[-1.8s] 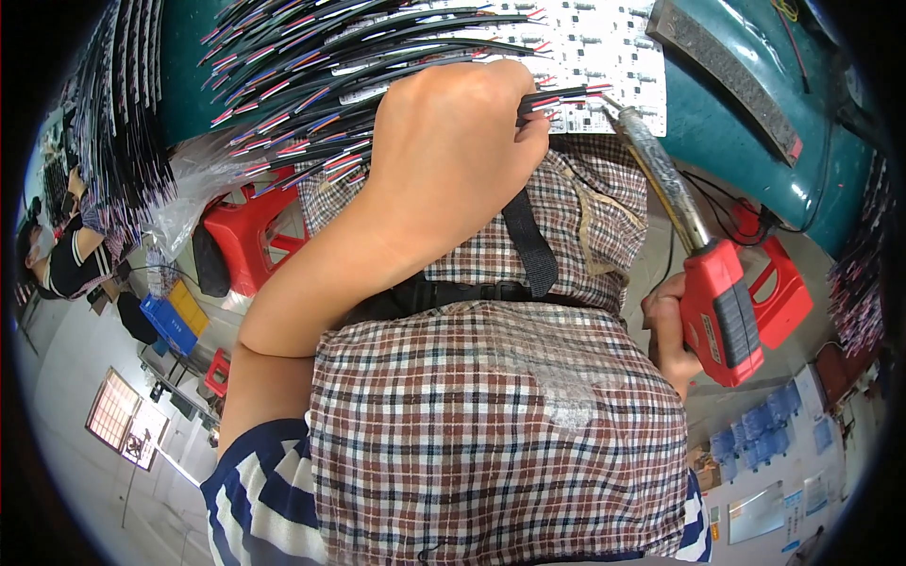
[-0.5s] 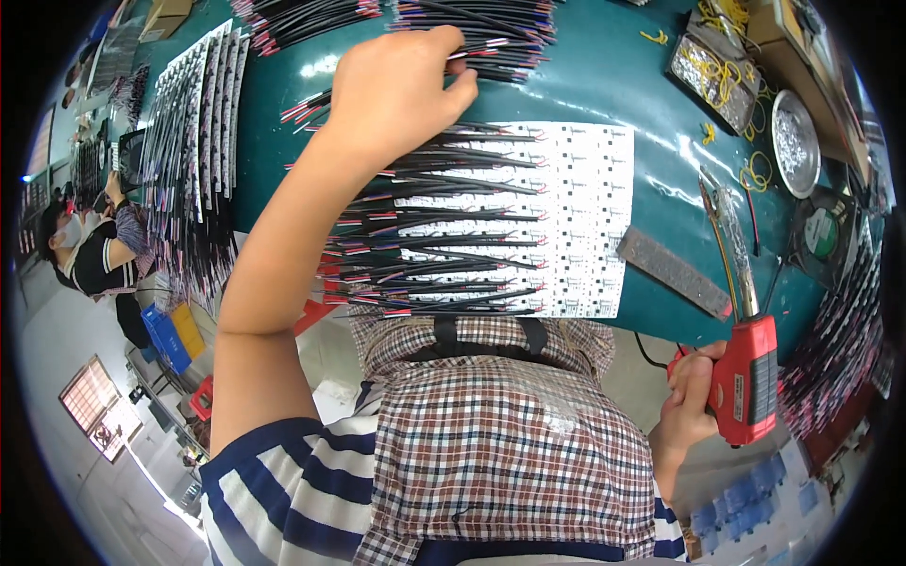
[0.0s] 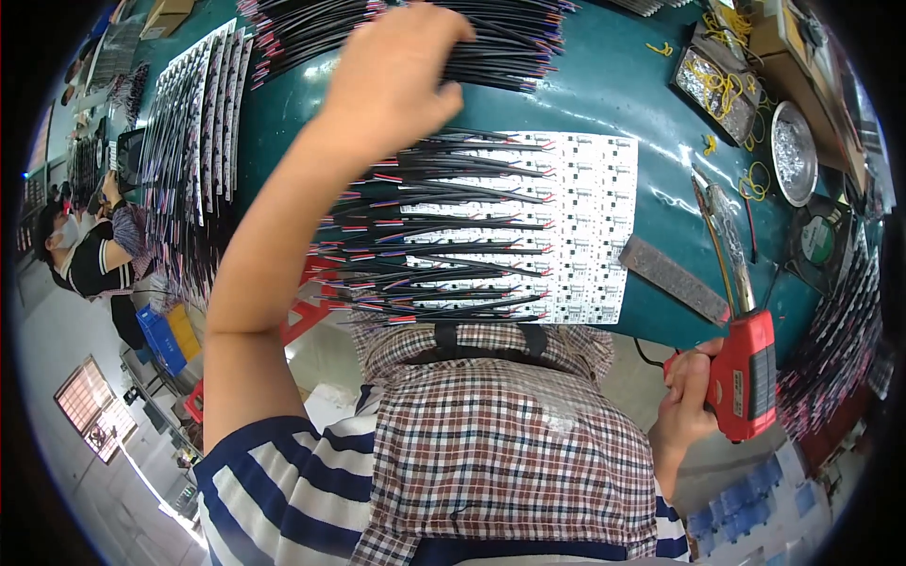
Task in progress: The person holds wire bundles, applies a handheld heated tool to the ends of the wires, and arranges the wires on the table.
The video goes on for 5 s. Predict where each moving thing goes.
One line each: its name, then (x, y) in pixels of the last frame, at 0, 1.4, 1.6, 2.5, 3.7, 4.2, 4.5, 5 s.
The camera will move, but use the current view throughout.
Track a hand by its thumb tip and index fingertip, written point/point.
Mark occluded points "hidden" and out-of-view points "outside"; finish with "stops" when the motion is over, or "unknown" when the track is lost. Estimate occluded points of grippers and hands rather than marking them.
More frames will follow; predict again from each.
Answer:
red soldering gun: (745, 347) (723, 322) (700, 308) (675, 280) (688, 285) (679, 286) (692, 291) (698, 292)
black wire bundle with blue and orange tips: hidden (503, 41) (523, 124) (542, 147) (547, 145) (540, 138) (547, 144) (533, 112)
left hand: (446, 65)/(453, 25) (541, 46)/(522, 40) (544, 131)/(532, 114) (543, 156)/(526, 146) (542, 158)/(526, 148) (544, 152)/(531, 139) (544, 158)/(535, 144) (543, 122)/(527, 113)
right hand: (700, 351)/(703, 346) (662, 340)/(679, 320) (649, 330)/(661, 316) (630, 313)/(646, 291) (641, 312)/(653, 293) (631, 319)/(647, 292) (638, 314)/(651, 297) (651, 312)/(659, 301)

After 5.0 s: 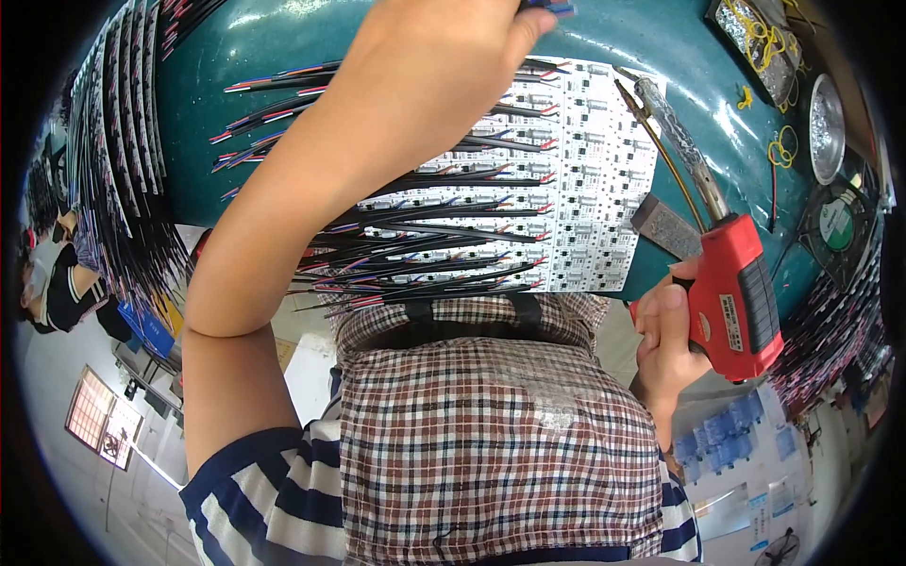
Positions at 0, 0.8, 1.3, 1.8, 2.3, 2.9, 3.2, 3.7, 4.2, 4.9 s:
red soldering gun: (731, 262) (705, 266) (698, 255) (714, 266) (698, 255) (697, 263) (709, 269) (711, 273) (686, 267) (692, 271)
black wire bundle with blue and orange tips: (535, 6) (552, 71) (554, 77) (565, 71) (557, 58) (568, 66) (578, 73) (553, 35) (542, 95) (553, 99)
left hand: (551, 20)/(525, 7) (569, 85)/(536, 67) (561, 87)/(539, 70) (562, 78)/(539, 68) (563, 74)/(550, 60) (561, 83)/(546, 68) (553, 90)/(543, 72) (556, 55)/(529, 48) (552, 111)/(531, 99) (541, 113)/(529, 99)
right hand: (675, 278)/(683, 263) (649, 291)/(658, 270) (642, 288)/(660, 263) (647, 290)/(664, 261) (643, 287)/(659, 263) (640, 294)/(655, 269) (649, 293)/(657, 284) (654, 293)/(660, 281) (635, 291)/(648, 273) (633, 294)/(649, 275)

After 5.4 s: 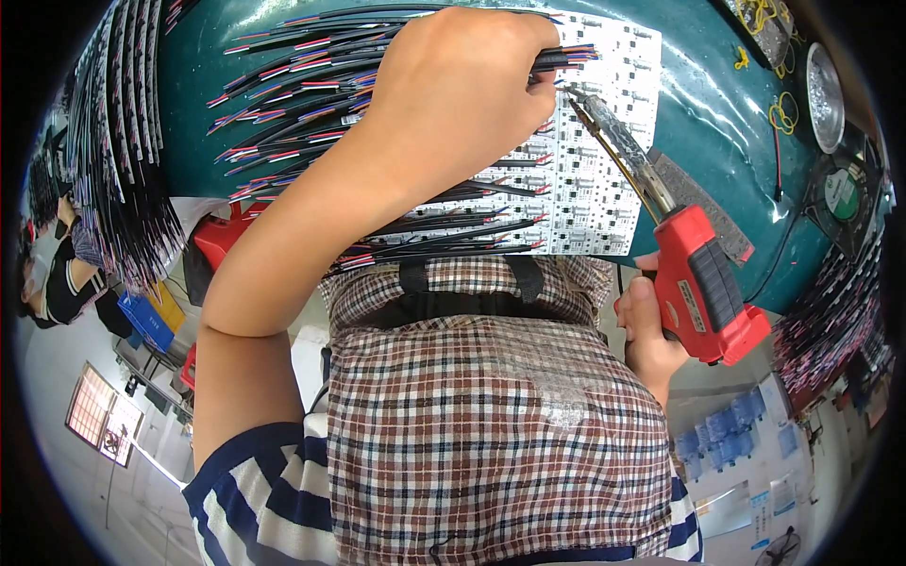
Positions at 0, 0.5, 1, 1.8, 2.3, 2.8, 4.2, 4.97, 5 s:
red soldering gun: (688, 252) (701, 260) (705, 280) (675, 262) (678, 271) (684, 276) (671, 276) stops
black wire bundle with blue and orange tips: (546, 59) (549, 59) (560, 38) (545, 97) (546, 88) (549, 86) (540, 102) (550, 101) (550, 101)
left hand: (555, 78)/(535, 61) (552, 79)/(528, 61) (553, 63)/(538, 38) (538, 112)/(528, 87) (543, 103)/(534, 79) (541, 102)/(530, 76) (545, 122)/(527, 98) (545, 116)/(537, 99) (546, 117)/(538, 101)
right hand: (632, 278)/(648, 261) (642, 282)/(654, 269) (644, 298)/(657, 280) (621, 287)/(636, 275) (621, 295)/(638, 278) (620, 296)/(636, 286) (618, 299)/(631, 285) stops

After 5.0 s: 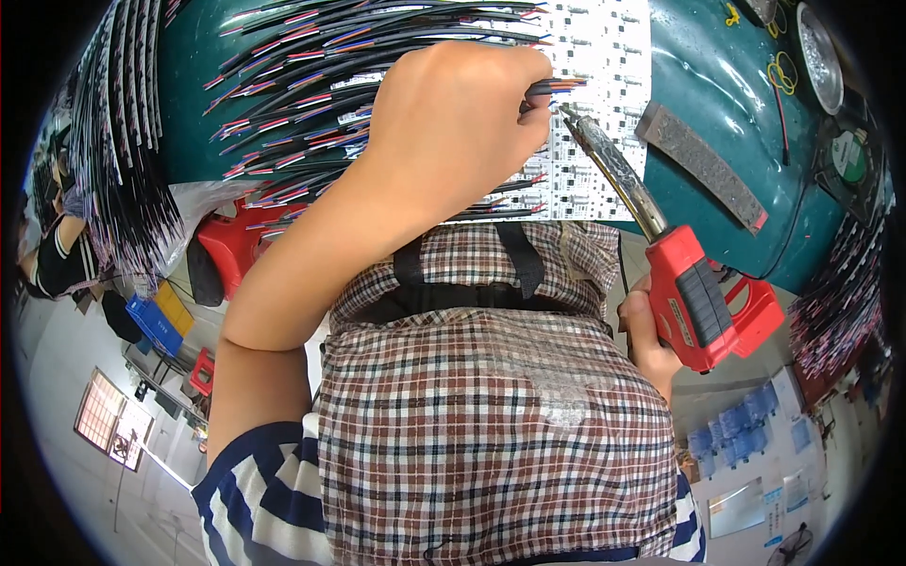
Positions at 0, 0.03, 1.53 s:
left hand: (534, 103)/(525, 87) (535, 104)/(526, 88) (547, 122)/(532, 104)

